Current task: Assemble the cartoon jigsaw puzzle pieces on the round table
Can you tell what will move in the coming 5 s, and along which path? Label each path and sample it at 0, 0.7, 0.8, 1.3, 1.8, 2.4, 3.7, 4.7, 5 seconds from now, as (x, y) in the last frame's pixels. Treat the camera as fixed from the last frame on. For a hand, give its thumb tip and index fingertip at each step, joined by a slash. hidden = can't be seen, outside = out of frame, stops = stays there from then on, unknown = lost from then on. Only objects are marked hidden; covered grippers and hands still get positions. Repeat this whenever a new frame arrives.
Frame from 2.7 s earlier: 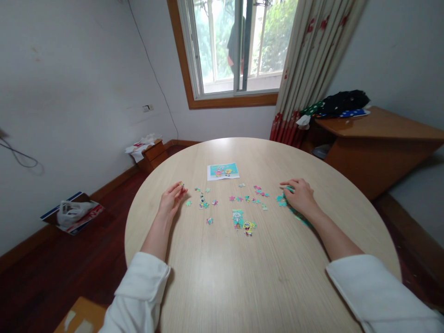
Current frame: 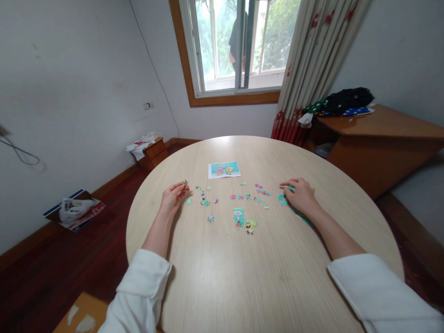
small yellow-green jigsaw piece: (185, 182) (190, 188) (194, 190) (191, 191) (189, 187) (193, 188) stops
left hand: (185, 185)/(182, 184) (191, 189)/(190, 187) (194, 192)/(193, 189) (189, 190)/(192, 192) (187, 184)/(189, 188) (196, 187)/(191, 186) stops

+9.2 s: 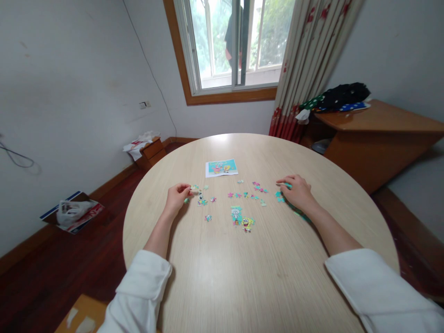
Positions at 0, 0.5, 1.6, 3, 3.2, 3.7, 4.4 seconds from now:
small yellow-green jigsaw piece: (193, 188) (193, 188) (202, 190) (233, 205) stops
left hand: (194, 186)/(191, 188) (194, 187)/(190, 188) (204, 189)/(198, 191) (235, 208)/(228, 209) (235, 209)/(229, 210) (235, 208)/(228, 206) (234, 210)/(229, 206)
right hand: (282, 185)/(276, 184) (282, 185)/(276, 184) (279, 181)/(272, 181) (238, 207)/(237, 210) stops

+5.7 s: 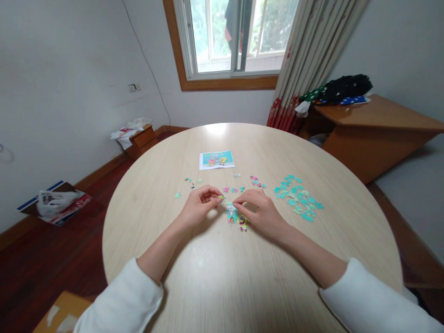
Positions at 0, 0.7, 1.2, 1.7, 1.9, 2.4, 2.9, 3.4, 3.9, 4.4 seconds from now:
small yellow-green jigsaw piece: (223, 197) (176, 184) (176, 184) hidden hidden hidden hidden hidden hidden hidden
left hand: (225, 199)/(220, 197) (175, 184)/(173, 181) (173, 184)/(173, 183) (175, 184)/(176, 184) (186, 188)/(192, 188) (190, 194)/(196, 192) (190, 192)/(194, 192) (190, 194)/(192, 193) (190, 194)/(194, 192) (190, 195)/(191, 193)

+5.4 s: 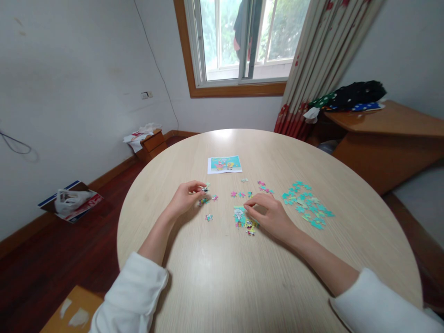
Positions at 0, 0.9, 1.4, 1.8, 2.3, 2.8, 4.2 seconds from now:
teal jigsaw piece with dark patch: (206, 189) (218, 204) (225, 215) (227, 216) (227, 215) (228, 216) (235, 214)
left hand: (206, 193)/(206, 189) (218, 207)/(217, 203) (227, 220)/(224, 216) (227, 219)/(228, 216) (228, 219)/(227, 216) (230, 220)/(226, 216) (236, 218)/(230, 211)
right hand: (248, 207)/(246, 212) (247, 205)/(246, 211) (246, 206)/(246, 211) (246, 206)/(246, 211) (246, 206)/(246, 211) (246, 206)/(246, 211) (238, 212)/(236, 215)

